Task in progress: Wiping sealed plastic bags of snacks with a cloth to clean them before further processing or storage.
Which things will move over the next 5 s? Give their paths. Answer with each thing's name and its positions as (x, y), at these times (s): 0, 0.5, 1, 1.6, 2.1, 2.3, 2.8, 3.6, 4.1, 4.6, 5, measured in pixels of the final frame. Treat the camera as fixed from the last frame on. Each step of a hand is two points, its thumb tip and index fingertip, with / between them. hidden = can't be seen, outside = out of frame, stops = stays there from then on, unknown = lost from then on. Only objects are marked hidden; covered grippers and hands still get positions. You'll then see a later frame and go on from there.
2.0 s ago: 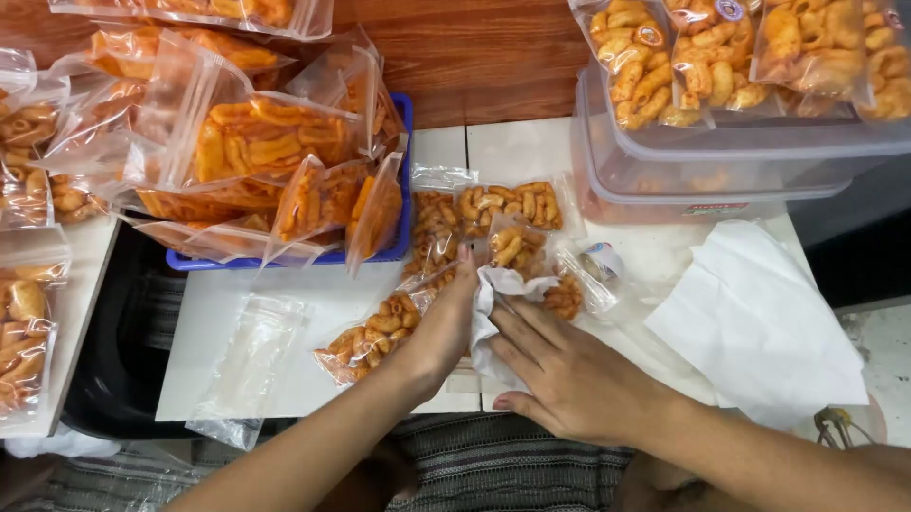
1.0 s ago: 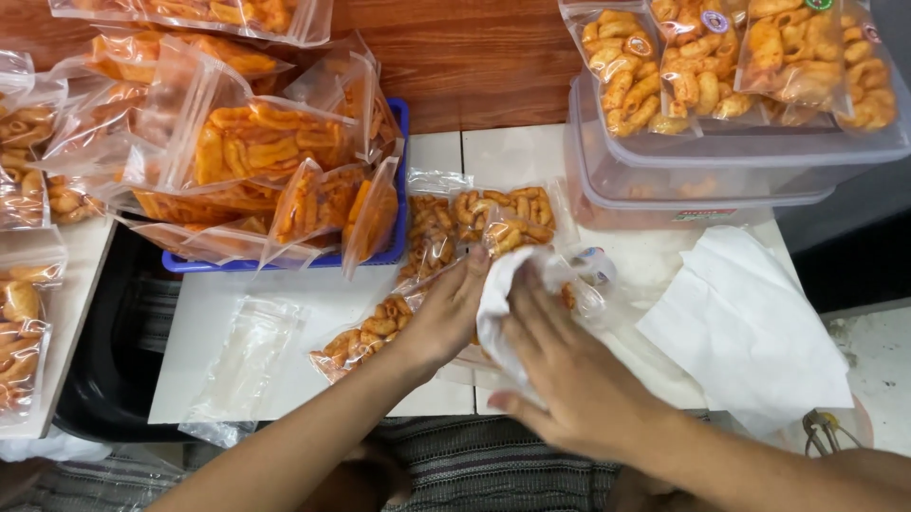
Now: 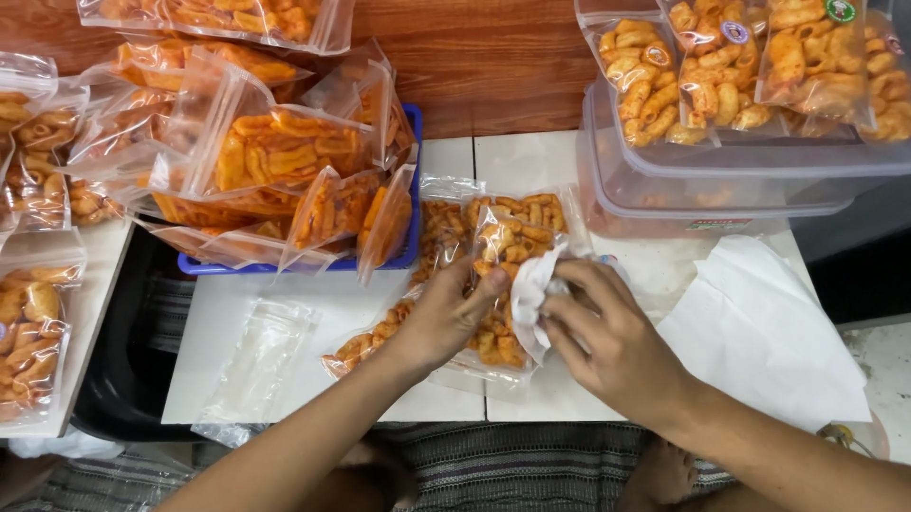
crumpled white tissue: (535, 296) (528, 291) (519, 307) (506, 305) (521, 249) (481, 344) (517, 282) (533, 284) (526, 340) (515, 381) (515, 347)
clear bag of orange snacks: (504, 296) (495, 296) (499, 307) (498, 272) (504, 301) (501, 273) (486, 292) (503, 324) (516, 317) (516, 307) (505, 298)
left hand: (504, 274)/(496, 245) (472, 241)/(504, 253) (463, 235)/(559, 253) (502, 264)/(538, 300) (486, 251)/(526, 249) (467, 245)/(534, 270) (464, 254)/(477, 259) (464, 251)/(501, 260) (503, 261)/(552, 312) (491, 251)/(566, 292) (487, 261)/(538, 289)
right hand: (543, 319)/(540, 305) (542, 339)/(541, 327) (539, 339)/(534, 340) (505, 364)/(503, 342) (526, 306)/(515, 279) (480, 440)/(451, 381) (500, 389)/(502, 276) (515, 406)/(522, 271) (536, 366)/(525, 344) (538, 425)/(510, 402) (515, 425)/(500, 375)

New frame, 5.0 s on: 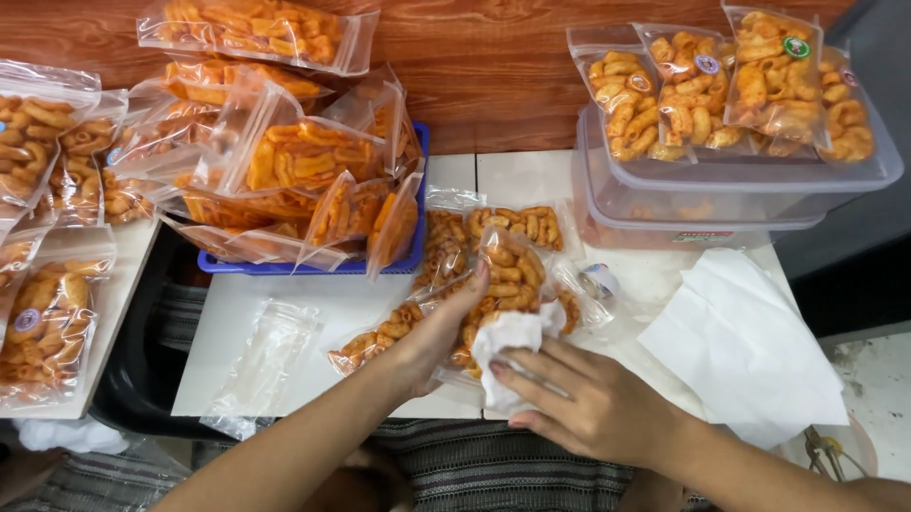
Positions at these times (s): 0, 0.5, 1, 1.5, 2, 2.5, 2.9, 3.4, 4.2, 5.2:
crumpled white tissue: (510, 346) (523, 322) (553, 323) (554, 311) (512, 341) (546, 296) (535, 294) (516, 312) (515, 326) (543, 295)
clear bag of orange snacks: (501, 302) (498, 295) (502, 294) (506, 306) (509, 310) (505, 326) (495, 313) (496, 307) (491, 297) (507, 302)
left hand: (485, 265)/(532, 295) (491, 260)/(531, 285) (489, 270)/(525, 293) (534, 383)/(543, 295) (528, 386)/(522, 325) (527, 370)/(537, 308) (501, 343)/(506, 279) (494, 321)/(498, 284) (494, 355)/(497, 264) (497, 359)/(506, 267)
right hand: (510, 419)/(495, 371) (522, 366)/(508, 330) (548, 325)/(552, 308) (552, 302)/(547, 294) (521, 380)/(498, 351) (554, 317)/(529, 288) (539, 327)/(524, 283) (534, 339)/(504, 304) (524, 354)/(513, 319) (550, 321)/(538, 285)

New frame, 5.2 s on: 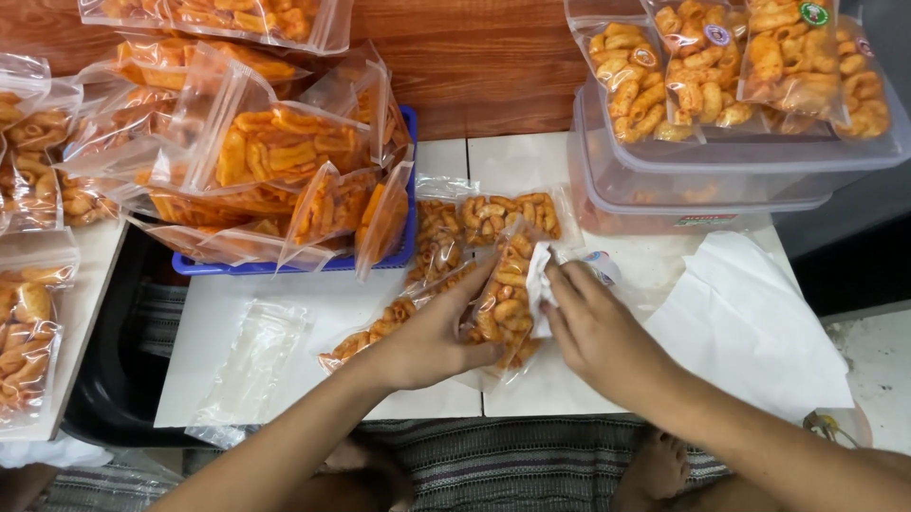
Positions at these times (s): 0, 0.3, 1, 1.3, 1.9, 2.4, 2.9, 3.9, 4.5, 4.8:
crumpled white tissue: (541, 284) (500, 318) (529, 308) (522, 319) (533, 307) (538, 304) (537, 304) (543, 300) (561, 230) (540, 248)
clear bag of orange snacks: (507, 296) (511, 287) (513, 257) (547, 205) (510, 148) (510, 148) (510, 148) (510, 148) (510, 148) hidden
clear bag of orange snacks: (561, 286) (561, 286) (561, 286) (561, 286) (514, 250) (507, 245) (489, 177) (551, 158) stops
clear bag of orange snacks: hidden hidden (512, 327) (512, 327) (512, 327) (512, 327) (512, 327) (508, 291) (515, 196) (508, 151)
left hand: (497, 354)/(502, 257) (496, 363)/(506, 270) (500, 318)/(511, 228) (490, 252)/(536, 210) (534, 273)/(489, 225) (498, 286)/(492, 230) (486, 252)/(516, 231) (535, 360)/(506, 268) (556, 249)/(520, 189) (540, 208)/(522, 123)
right hand: (550, 311)/(536, 275) (535, 343)/(499, 311) (548, 340)/(525, 300) (571, 349)/(525, 302) (574, 341)/(541, 288) (554, 331)/(545, 287) (546, 329)/(540, 286) (557, 311)/(537, 289) (561, 245)/(555, 224) (551, 249)/(545, 229)

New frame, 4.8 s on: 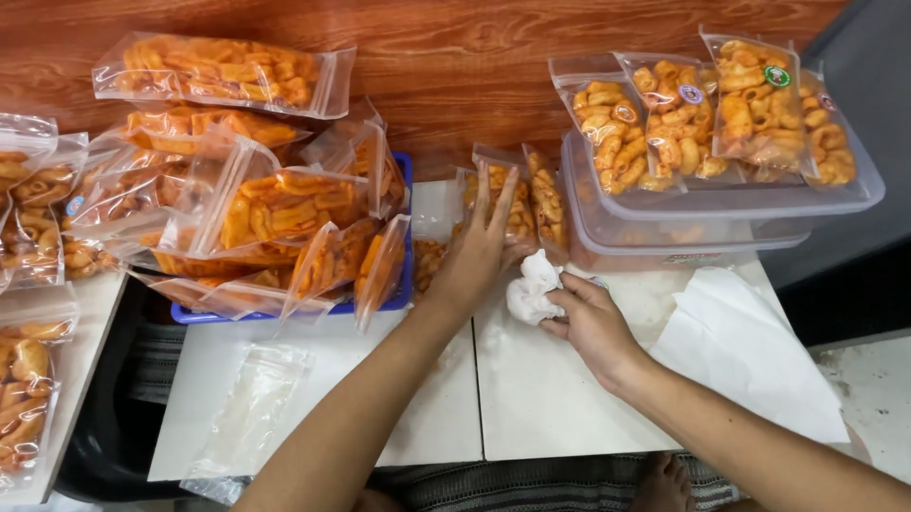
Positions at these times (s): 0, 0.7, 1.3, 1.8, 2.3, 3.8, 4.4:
crumpled white tissue: (535, 289) (498, 315) (491, 315) (528, 303) (514, 270) (484, 327) (466, 325)
clear bag of orange snacks: (363, 396) (363, 396) (363, 396) (363, 396) (363, 396) (363, 396) (372, 441)
clear bag of orange snacks: (430, 263) (431, 266) (432, 275) (441, 288) (448, 247) (435, 234) (434, 244)
left hand: (534, 251)/(515, 172) (454, 330)/(458, 284) (459, 342)/(467, 295) (468, 323)/(480, 282) (437, 293)/(460, 238) (459, 298)/(482, 256) (419, 419)/(385, 340)
right hand: (546, 291)/(539, 270) (501, 317)/(498, 303) (495, 313)/(493, 298) (532, 298)/(512, 292) (523, 275)/(508, 271) (477, 304)/(460, 301) (486, 330)/(465, 322)

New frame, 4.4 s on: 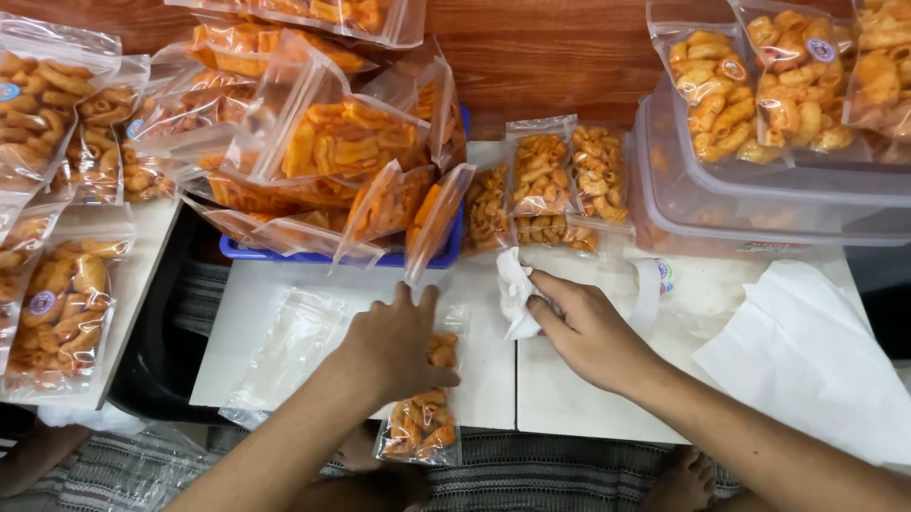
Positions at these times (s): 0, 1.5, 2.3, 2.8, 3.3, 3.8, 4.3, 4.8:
crumpled white tissue: (517, 293) (545, 300) (522, 354) (583, 262) (619, 255) (617, 234) (619, 253) (684, 238)
clear bag of orange snacks: (424, 395) (552, 333) (567, 291) (565, 236) (612, 188) (577, 148) (545, 164) (512, 166)
left hand: (457, 384)/(429, 301) (551, 368)/(519, 266) (536, 293)/(572, 288) (541, 246)/(545, 201) (610, 226)/(566, 163) (610, 194)/(534, 112) (593, 273)/(554, 147) (640, 217)/(630, 177)
right hand: (539, 301)/(515, 291) (586, 328)/(548, 299) (544, 423)/(523, 358) (570, 315)/(567, 253) (630, 270)/(592, 231) (641, 208)/(606, 208) (633, 231)/(609, 236) (697, 220)/(677, 222)

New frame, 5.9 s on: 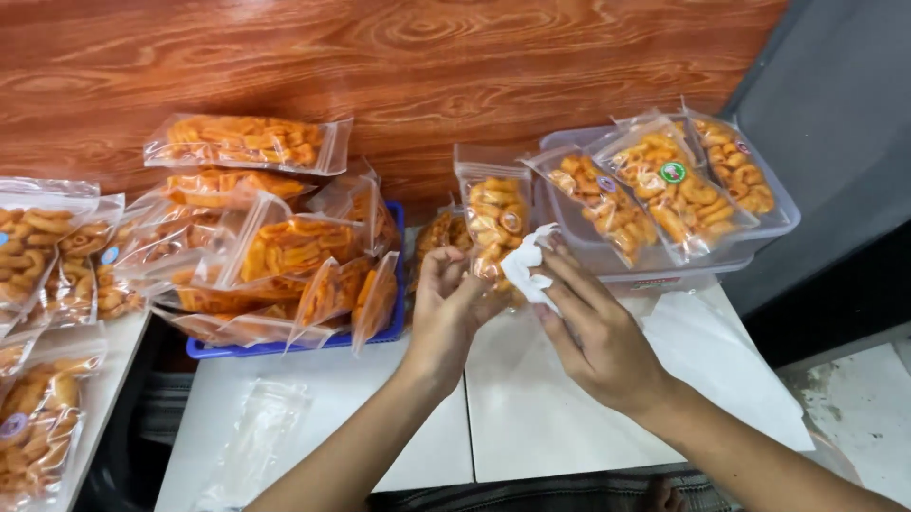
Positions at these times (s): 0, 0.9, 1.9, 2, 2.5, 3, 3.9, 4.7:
crumpled white tissue: (530, 267) (477, 363) (471, 386) (475, 387) (512, 344) (514, 354) (481, 391) (480, 397)
snack bag with orange sticker: (495, 220) (489, 320) (500, 352) (500, 350) (488, 359) (493, 354) (493, 366) (499, 365)
left hand: (493, 266)/(467, 253) (519, 380)/(488, 322) (510, 450)/(511, 353) (506, 451)/(491, 351) (459, 352)/(488, 357) (455, 334)/(507, 328) (472, 344)/(524, 376) (475, 349)/(530, 379)
right hand: (536, 303)/(527, 276) (498, 424)/(471, 388) (490, 439)/(463, 387) (506, 426)/(479, 396) (534, 353)/(526, 345) (513, 395)/(517, 347) (528, 416)/(482, 401) (515, 440)/(477, 416)

